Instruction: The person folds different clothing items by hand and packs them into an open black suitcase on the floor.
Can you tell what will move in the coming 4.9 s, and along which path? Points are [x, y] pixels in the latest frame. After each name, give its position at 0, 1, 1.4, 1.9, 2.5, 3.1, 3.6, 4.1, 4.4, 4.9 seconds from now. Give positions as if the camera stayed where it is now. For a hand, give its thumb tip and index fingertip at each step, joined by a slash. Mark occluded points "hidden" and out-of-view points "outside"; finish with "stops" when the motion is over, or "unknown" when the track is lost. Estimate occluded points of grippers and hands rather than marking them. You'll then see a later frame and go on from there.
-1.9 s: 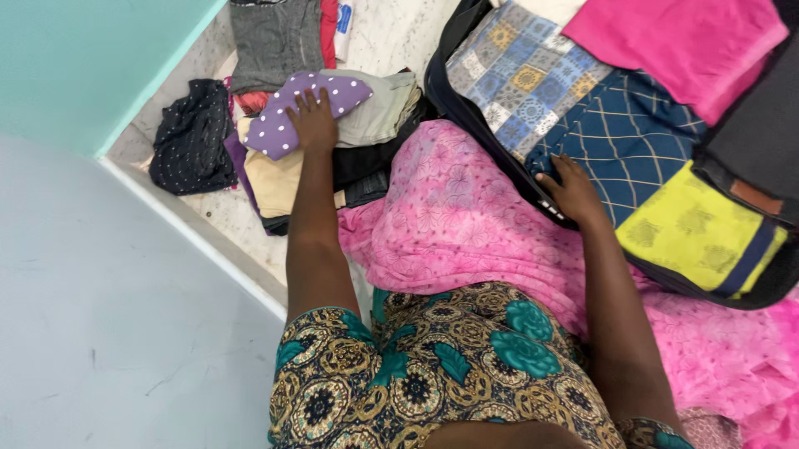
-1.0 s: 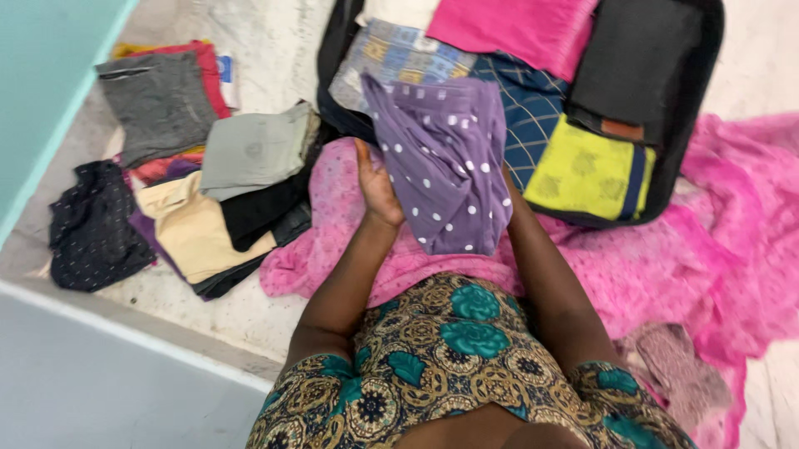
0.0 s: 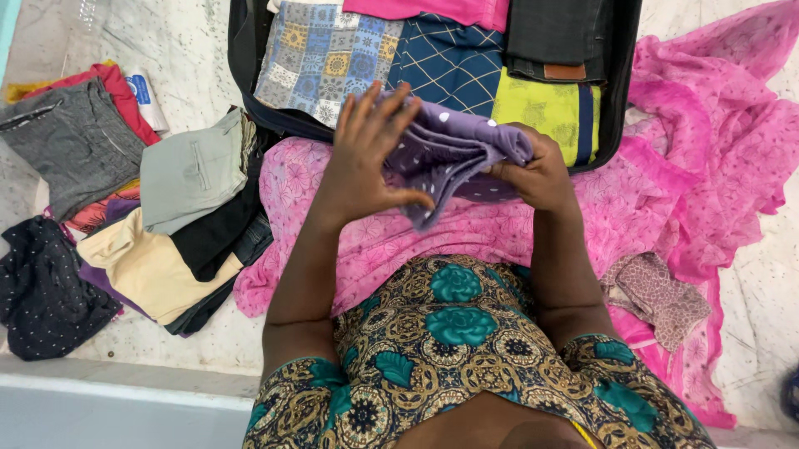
purple polka-dot garment: [452, 152] [424, 190] [471, 84] [481, 63] [480, 61] [470, 58] [466, 57] [466, 59] [464, 66] [479, 66]
left hand: [432, 209]/[409, 94] [422, 192]/[429, 162] [471, 77]/[464, 43] [425, 67]/[422, 67] [434, 83]/[418, 47] [423, 87]/[420, 56] [424, 86]/[420, 54] [423, 89]/[395, 52] [424, 85]/[408, 51] [453, 96]/[457, 69]
right hand: [483, 170]/[485, 145] [498, 136]/[509, 117] [495, 161]/[503, 154] [491, 142]/[499, 141] [483, 143]/[495, 133] [433, 79]/[436, 43] [497, 36]/[527, 7] [503, 34]/[514, 23] [458, 52]/[455, 60] [457, 52]/[454, 60]

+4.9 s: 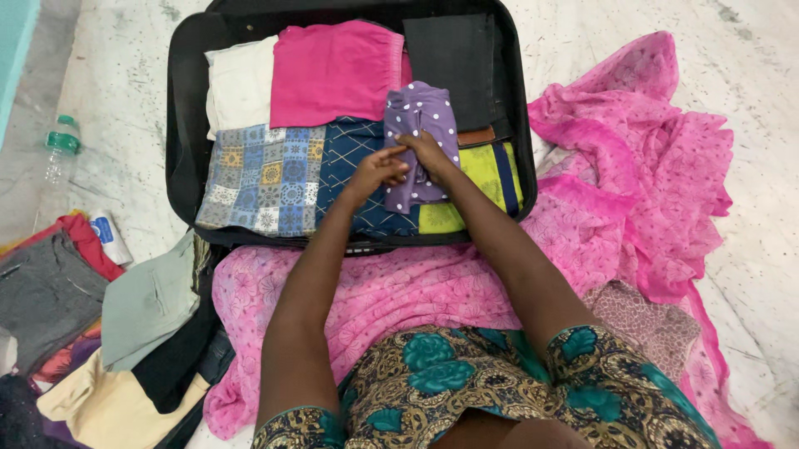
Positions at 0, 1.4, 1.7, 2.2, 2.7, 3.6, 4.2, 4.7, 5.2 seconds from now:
purple polka-dot garment: [421, 143] [411, 141] [413, 143] [411, 144] [410, 142] [407, 142] outside [435, 125] [433, 124]
left hand: [404, 170]/[403, 148] [350, 160]/[343, 147] [410, 129]/[397, 105] [446, 145]/[431, 114] [392, 133]/[362, 125] [430, 147]/[417, 126] [403, 136]/[393, 126] [402, 136]/[399, 140] [422, 152]/[410, 141]
right hand: [399, 136]/[399, 143] [453, 111]/[444, 117] [462, 110]/[450, 119] [461, 110]/[449, 120] [459, 108]/[451, 116] [442, 112]/[436, 115] [440, 43]/[453, 6] [438, 179]/[427, 158] [436, 183]/[425, 156]

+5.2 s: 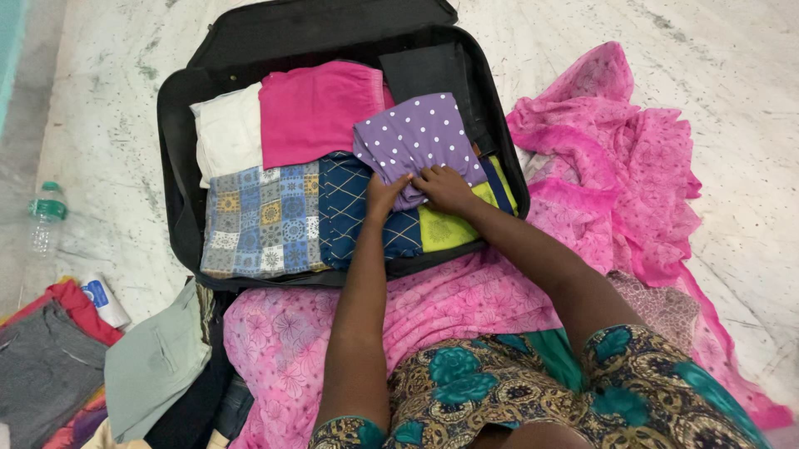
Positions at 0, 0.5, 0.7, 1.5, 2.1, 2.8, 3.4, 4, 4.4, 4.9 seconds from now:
left hand: [410, 176]/[397, 167] [404, 178]/[385, 161] [405, 180]/[384, 161] [406, 180]/[385, 160] [405, 180]/[386, 162] [405, 180]/[386, 161] [403, 180]/[383, 163] [404, 180]/[384, 163] [404, 181]/[383, 164] [393, 174]/[379, 165]
right hand: [428, 205]/[414, 181] [408, 202]/[408, 167] [409, 193]/[407, 161] [421, 175]/[418, 148] [440, 155]/[451, 130] [438, 158]/[446, 135] [421, 173]/[421, 148] [419, 174]/[418, 148] [436, 158]/[443, 135] [407, 215]/[401, 172]

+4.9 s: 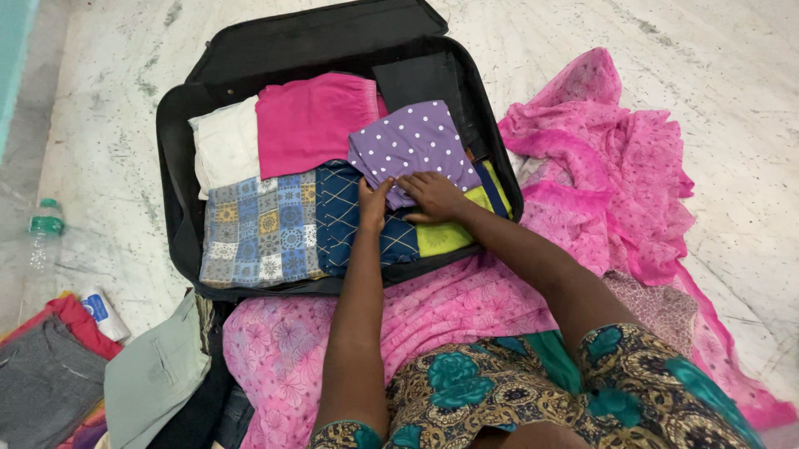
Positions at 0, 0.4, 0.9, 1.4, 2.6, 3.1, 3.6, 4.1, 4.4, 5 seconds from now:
purple polka-dot garment: [412, 153] [411, 152] [406, 129] [432, 173] [405, 165] [381, 207] [376, 207] stops
left hand: [391, 179]/[377, 171] [379, 174]/[377, 166] [382, 170]/[368, 157] [396, 180]/[393, 176] [360, 163]/[345, 138] [347, 237]/[326, 201] [353, 233]/[323, 191] [378, 263]/[361, 204] stops
right hand: [407, 220]/[398, 177] [420, 200]/[406, 173] [415, 104]/[414, 88] [461, 156]/[460, 151] [447, 135]/[447, 127] [414, 205]/[417, 178] [408, 193]/[416, 160] [389, 216]/[386, 179] [387, 215]/[384, 184] [386, 212]/[380, 185]

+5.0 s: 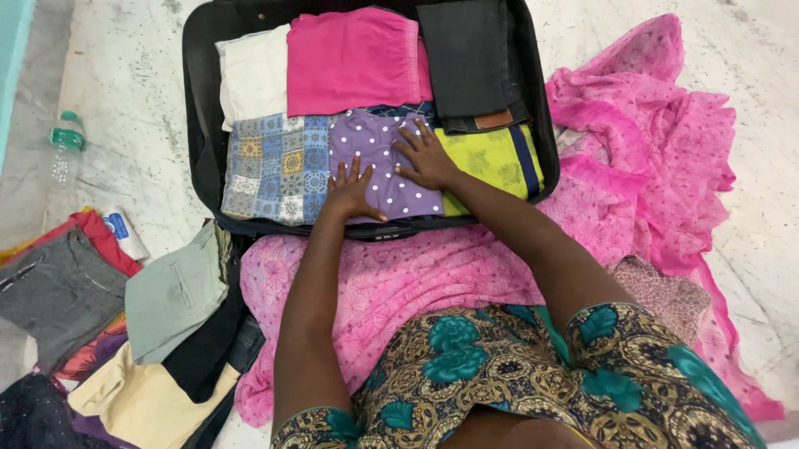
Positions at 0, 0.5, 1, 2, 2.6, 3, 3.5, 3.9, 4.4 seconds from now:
right hand: [397, 173]/[393, 144] [399, 176]/[408, 132] [397, 174]/[400, 135] [400, 167]/[409, 130] [397, 221]/[379, 176] [389, 196]/[386, 155] [394, 170]/[402, 131] [388, 206]/[381, 172] [386, 197]/[387, 163]

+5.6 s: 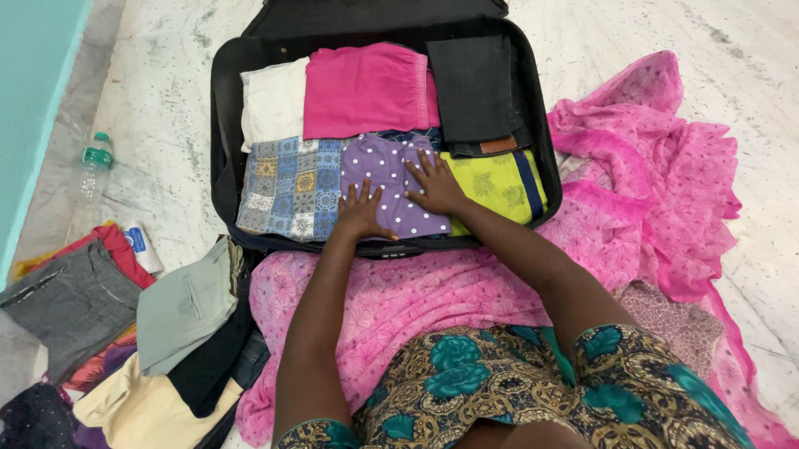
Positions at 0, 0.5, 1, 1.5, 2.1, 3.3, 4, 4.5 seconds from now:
light grey folded trousers: [186, 307] [186, 307] [186, 307] [186, 307] [186, 307] [186, 307] [119, 250] [63, 290]
left hand: [395, 244]/[380, 187] [395, 246]/[380, 190] [391, 233]/[378, 199] [348, 253]/[324, 232] [231, 322]/[206, 309] [225, 306]/[209, 288] [123, 276]/[131, 271] [13, 326]/[5, 278]
right hand: [406, 195]/[406, 161] [406, 199]/[407, 165] [402, 209]/[406, 181] [380, 236]/[376, 206] [378, 229]/[374, 200] [379, 233]/[376, 206] [375, 237]/[375, 210] [373, 238]/[371, 212]

